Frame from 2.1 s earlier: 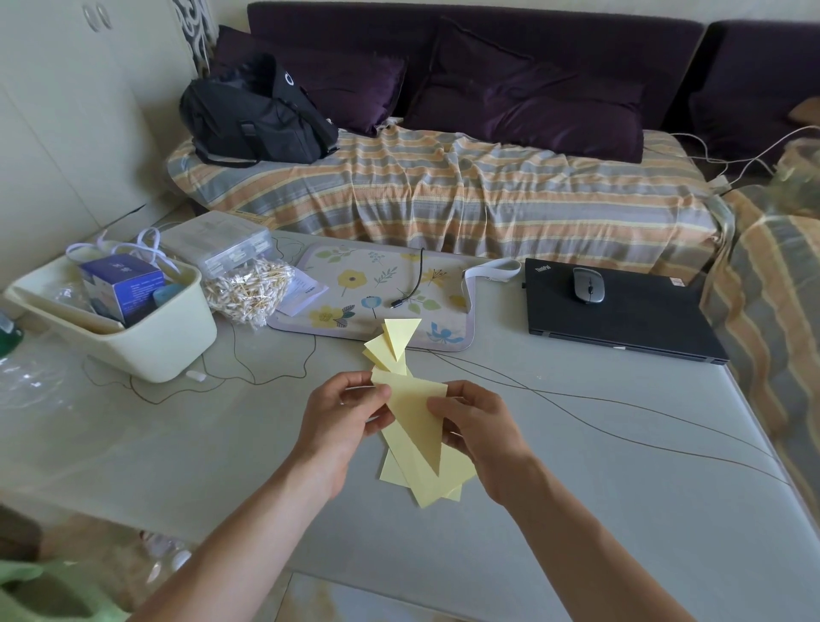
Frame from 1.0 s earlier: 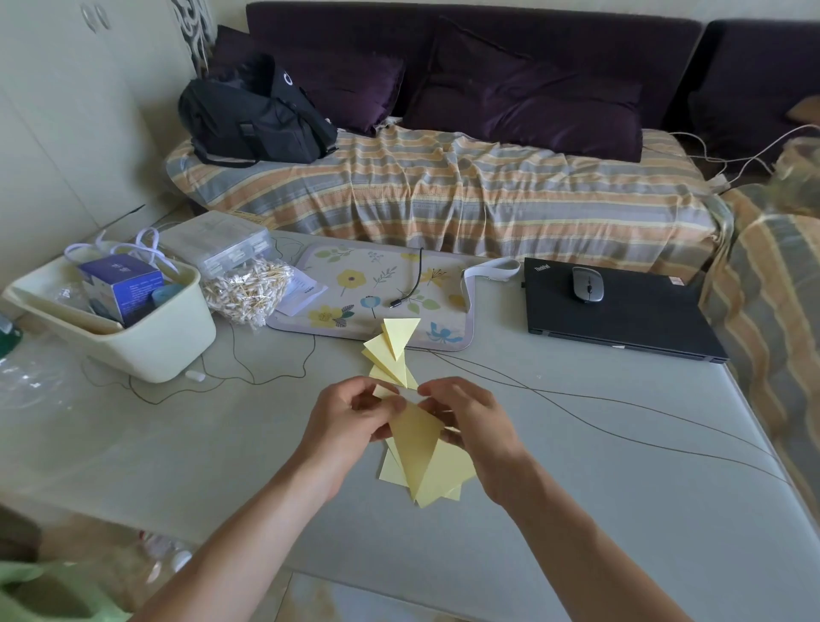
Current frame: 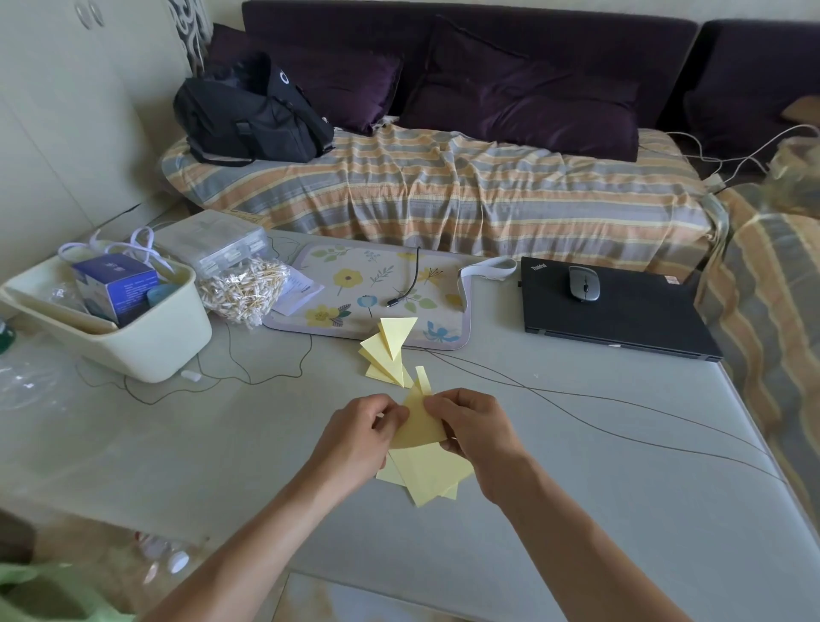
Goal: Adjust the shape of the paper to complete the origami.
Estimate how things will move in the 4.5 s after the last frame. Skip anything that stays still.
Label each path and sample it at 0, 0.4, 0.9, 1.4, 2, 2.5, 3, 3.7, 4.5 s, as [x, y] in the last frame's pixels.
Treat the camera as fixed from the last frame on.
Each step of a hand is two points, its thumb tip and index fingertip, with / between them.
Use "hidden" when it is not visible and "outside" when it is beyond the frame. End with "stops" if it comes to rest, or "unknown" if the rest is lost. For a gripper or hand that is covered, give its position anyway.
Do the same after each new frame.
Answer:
yellow folded paper triangle: [418, 422] [407, 452] [406, 457] [409, 462] [397, 443] [415, 452] [414, 452] [396, 444] [396, 452]
left hand: [400, 405]/[396, 431] [409, 400]/[405, 420] [400, 399]/[403, 410] [395, 400]/[400, 404] [377, 389]/[384, 393] [402, 400]/[395, 400] [400, 398]/[401, 402] [375, 380]/[376, 395] [397, 400]/[392, 386]
right hand: [427, 401]/[424, 410] [411, 416]/[416, 424] [405, 408]/[408, 419] [407, 408]/[406, 420] [413, 410]/[411, 419] [412, 402]/[411, 413] [412, 404]/[413, 415] [406, 411]/[405, 422] [402, 412]/[397, 407]

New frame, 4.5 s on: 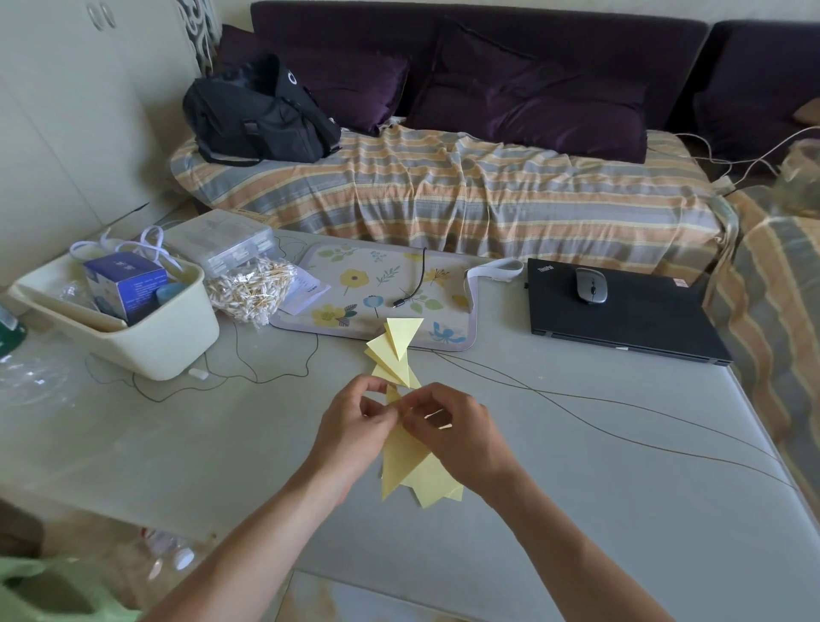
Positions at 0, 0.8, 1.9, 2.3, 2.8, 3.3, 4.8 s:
yellow folded paper triangle: [402, 453] [404, 464] [420, 477] [430, 464] [429, 468] [421, 467] [397, 419]
left hand: [404, 400]/[398, 386] [419, 416]/[405, 414] [401, 413]/[407, 425] [386, 407]/[404, 418] [402, 411]/[412, 414] [412, 412]/[417, 412] [385, 395]/[380, 394]
right hand: [408, 413]/[403, 407] [427, 405]/[420, 417] [424, 417]/[421, 415] [415, 408]/[403, 410] [423, 414]/[421, 404] [422, 405]/[422, 410] [439, 403]/[432, 410]

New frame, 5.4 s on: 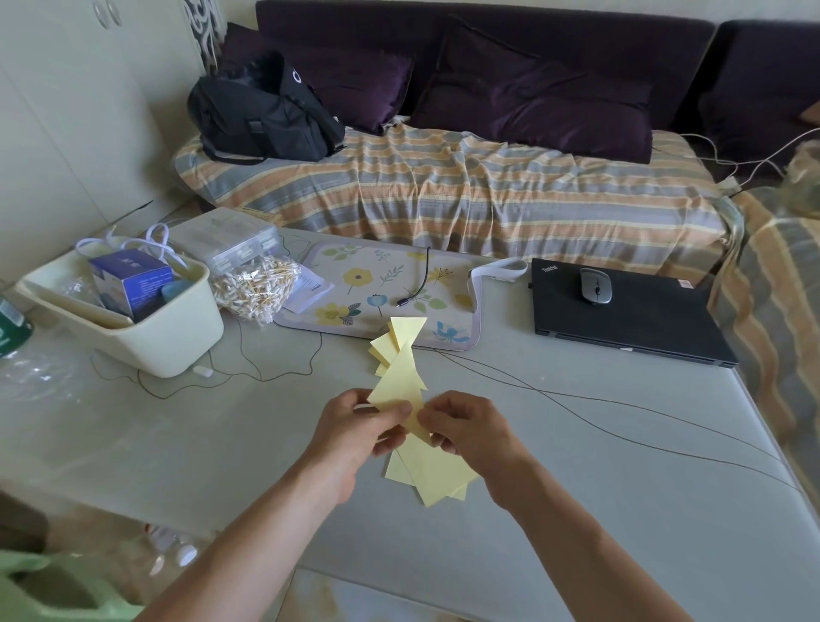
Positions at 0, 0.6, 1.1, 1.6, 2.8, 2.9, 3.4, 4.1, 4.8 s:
yellow folded paper triangle: [401, 389] [410, 422] [429, 436] [401, 398] [398, 458] [399, 458] [398, 465] [406, 456] [412, 457]
left hand: [408, 406]/[395, 402] [397, 395]/[402, 400] [413, 427]/[410, 422] [399, 418]/[391, 407] [409, 426]/[407, 433] stops
right hand: [422, 416]/[422, 425] [418, 418]/[420, 429] [444, 387]/[441, 414] [432, 421]/[428, 435] [424, 421]/[428, 428] [422, 421]/[424, 428] [436, 421]/[429, 429] [429, 425]/[430, 431] [427, 425]/[431, 429]

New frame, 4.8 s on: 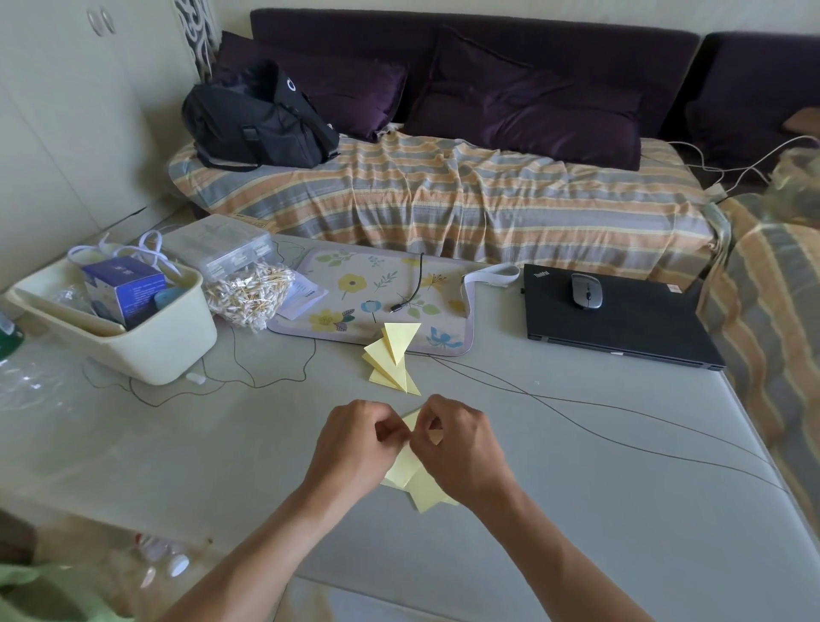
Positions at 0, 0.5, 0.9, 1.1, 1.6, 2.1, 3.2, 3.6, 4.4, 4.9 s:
yellow folded paper triangle: [405, 463] [407, 454] [406, 455] [406, 454] [405, 454] [402, 439] [416, 477] [421, 474] [415, 455] [412, 457]
left hand: [404, 429]/[405, 438] [409, 426]/[403, 433] [405, 426]/[404, 433] [407, 427]/[404, 431] [413, 423]/[404, 429] [392, 414]/[393, 423] [393, 411]/[397, 420] [396, 415]/[400, 418] [397, 422]/[400, 425] [398, 427]/[398, 431]

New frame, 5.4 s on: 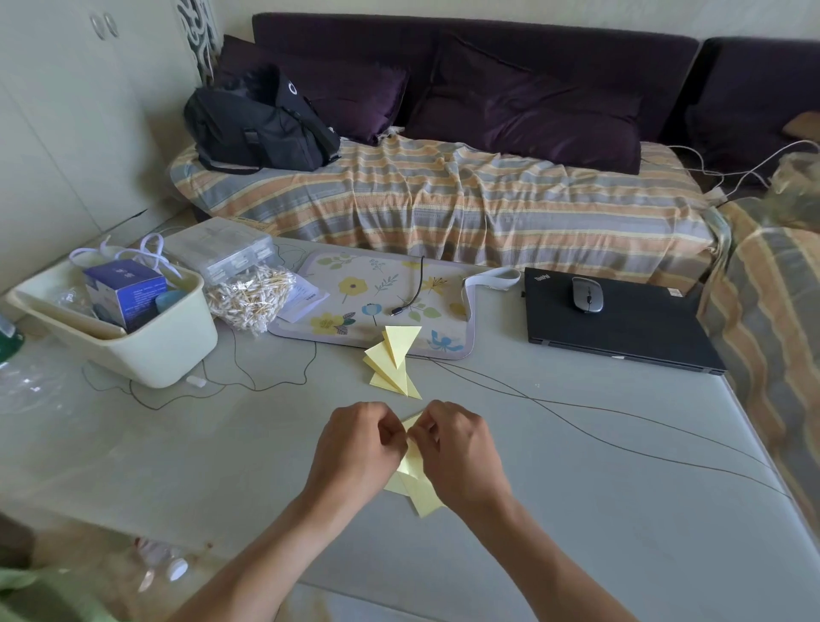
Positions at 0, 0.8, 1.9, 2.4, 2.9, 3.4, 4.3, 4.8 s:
yellow folded paper triangle: [411, 458] [405, 444] [404, 425] [396, 425] [404, 453] [405, 462] [403, 445] [404, 460]
left hand: [398, 429]/[401, 437] [400, 439]/[383, 449] [384, 445]/[381, 449] [379, 443]/[368, 419] [419, 433]/[404, 428] [405, 435]/[404, 429] [379, 423]/[388, 423] [394, 432]/[396, 427]
right hand: [421, 426]/[422, 435] [422, 430]/[421, 437] [434, 437]/[436, 428] [438, 434]/[417, 418] [413, 435]/[410, 439] [408, 433]/[406, 441] [461, 433]/[448, 438] [418, 438]/[418, 429]

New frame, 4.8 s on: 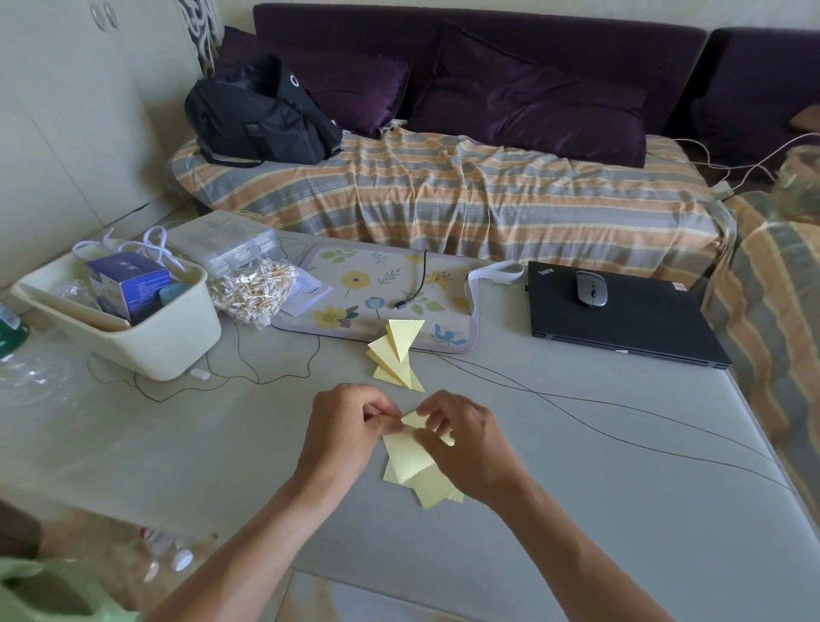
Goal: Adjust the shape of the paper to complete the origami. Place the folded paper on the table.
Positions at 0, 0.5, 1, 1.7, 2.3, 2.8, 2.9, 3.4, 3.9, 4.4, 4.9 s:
yellow folded paper triangle: [407, 453] [412, 417] [402, 408] [410, 383] [401, 346] stops
yellow square paper sheet: [432, 483] [432, 483] [432, 483] [432, 483] [432, 483] [414, 433] [412, 436] [425, 449] [467, 479] [496, 532] [488, 551]
left hand: [398, 424]/[400, 419] [384, 425]/[386, 442] [376, 421]/[379, 447] [362, 426]/[366, 432] [352, 434]/[366, 425] [374, 443]/[385, 431] [378, 450]/[387, 435] [400, 432]/[396, 448] [408, 432]/[416, 430] [396, 420]/[390, 435] [393, 390]/[409, 408]
right hand: [422, 430]/[422, 421] [429, 415]/[433, 426] [439, 424]/[437, 434] [442, 415]/[435, 417] [412, 424]/[425, 401] [406, 459]/[425, 414] [405, 461]/[421, 418] [395, 469]/[410, 426] [448, 425]/[465, 408] [462, 430]/[471, 423] [437, 454]/[427, 438]

